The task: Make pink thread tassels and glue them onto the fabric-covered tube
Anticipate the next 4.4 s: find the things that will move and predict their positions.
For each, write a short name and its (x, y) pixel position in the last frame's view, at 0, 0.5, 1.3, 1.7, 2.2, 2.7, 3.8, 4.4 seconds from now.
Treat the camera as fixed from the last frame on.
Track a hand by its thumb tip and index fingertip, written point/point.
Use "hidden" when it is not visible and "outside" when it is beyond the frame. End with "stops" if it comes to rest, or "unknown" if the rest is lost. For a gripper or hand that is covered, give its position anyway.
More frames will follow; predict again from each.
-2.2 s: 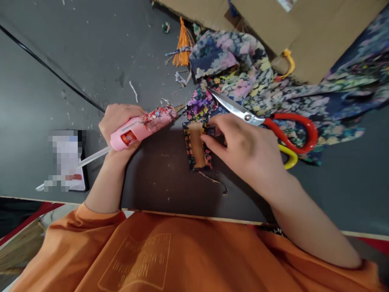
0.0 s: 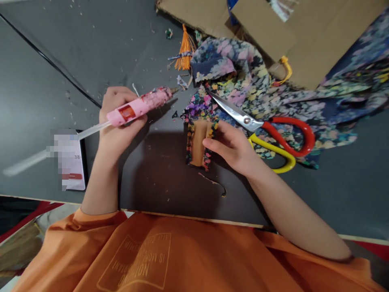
pink hot glue gun: (140, 106) (128, 85) stops
fabric-covered cardboard tube: (199, 144) (193, 137) (193, 137) (193, 137) (193, 137) (188, 142) (202, 137) (227, 120)
pale pink thread tassel: (283, 9) (283, 9) (205, 98) (176, 131) (173, 131) (173, 136) (186, 142) (197, 139)
left hand: (151, 115)/(141, 108) (124, 97)/(109, 84) (168, 139)/(181, 123) (180, 134)/(194, 146) (171, 136)/(176, 152) (161, 130)/(171, 148) (185, 132)/(177, 145) (198, 130)/(190, 144)
right hand: (197, 140)/(198, 134) (250, 88)/(247, 102) unknown

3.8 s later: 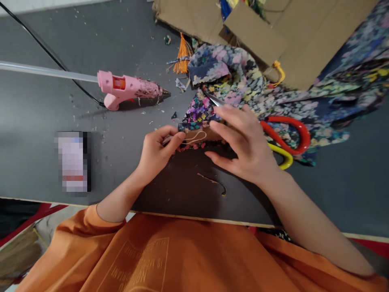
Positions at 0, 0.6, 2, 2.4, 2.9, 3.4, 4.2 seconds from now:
fabric-covered cardboard tube: (201, 136) (225, 119) (227, 115) (230, 115) (221, 121) (210, 115) (192, 97)
pale pink thread tassel: (185, 140) (196, 137) (195, 145) (179, 158) (188, 142) (185, 135) (173, 127)
left hand: (184, 132)/(177, 145) (197, 129)/(189, 143) (193, 143)/(189, 150) (181, 151)/(188, 151) (187, 135)/(180, 141) (181, 127)/(176, 137) (164, 123)/(163, 132)
right hand: (212, 152)/(207, 133) (197, 128)/(200, 137) (205, 128)/(200, 145) (208, 123)/(201, 133) (197, 137)/(188, 139) (197, 144)/(187, 150) (232, 117)/(212, 127)

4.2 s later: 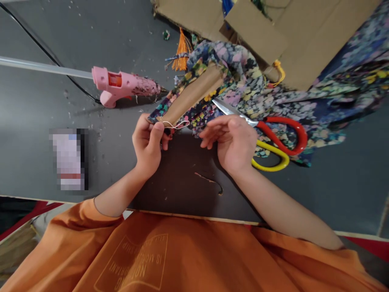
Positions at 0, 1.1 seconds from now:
fabric-covered cardboard tube: (190, 96) (229, 128)
pale pink thread tassel: (170, 126) (198, 140)
left hand: (161, 122)/(160, 131) (195, 144)/(188, 147)
right hand: (230, 117)/(210, 126) (194, 138)/(192, 149)

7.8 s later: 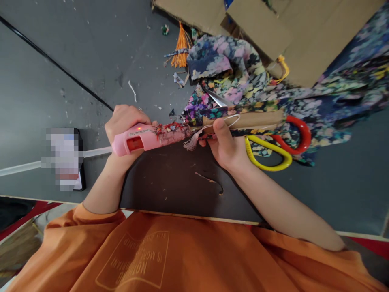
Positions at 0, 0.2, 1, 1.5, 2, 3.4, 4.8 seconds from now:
pink hot glue gun: (150, 136) (151, 136) (148, 136) (151, 137) (151, 137) (140, 129) (114, 64)
fabric-covered cardboard tube: (243, 122) (243, 122) (244, 121) (244, 121) (244, 120) (246, 116) (247, 114)
left hand: (159, 124)/(148, 131) (159, 124)/(147, 132) (158, 124)/(146, 133) (159, 125)/(152, 129) (157, 124)/(146, 133) (149, 121)/(140, 126) (205, 146)/(194, 128)

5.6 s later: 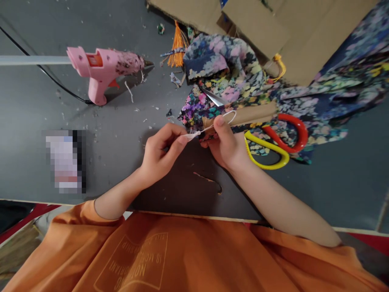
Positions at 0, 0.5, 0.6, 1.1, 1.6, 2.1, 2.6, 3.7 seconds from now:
left hand: (186, 137)/(185, 143) (184, 134)/(182, 143) (184, 134)/(182, 144) (184, 133)/(184, 142) (186, 133)/(182, 143) (183, 138)/(189, 125) (194, 140)/(191, 143) (195, 137)/(190, 144)
right hand: (216, 113)/(207, 131) (216, 113)/(211, 128) (216, 113)/(211, 128) (223, 108)/(210, 130) (221, 108)/(210, 125) (216, 110)/(207, 131) (208, 120)/(201, 141) (201, 125)/(201, 141)

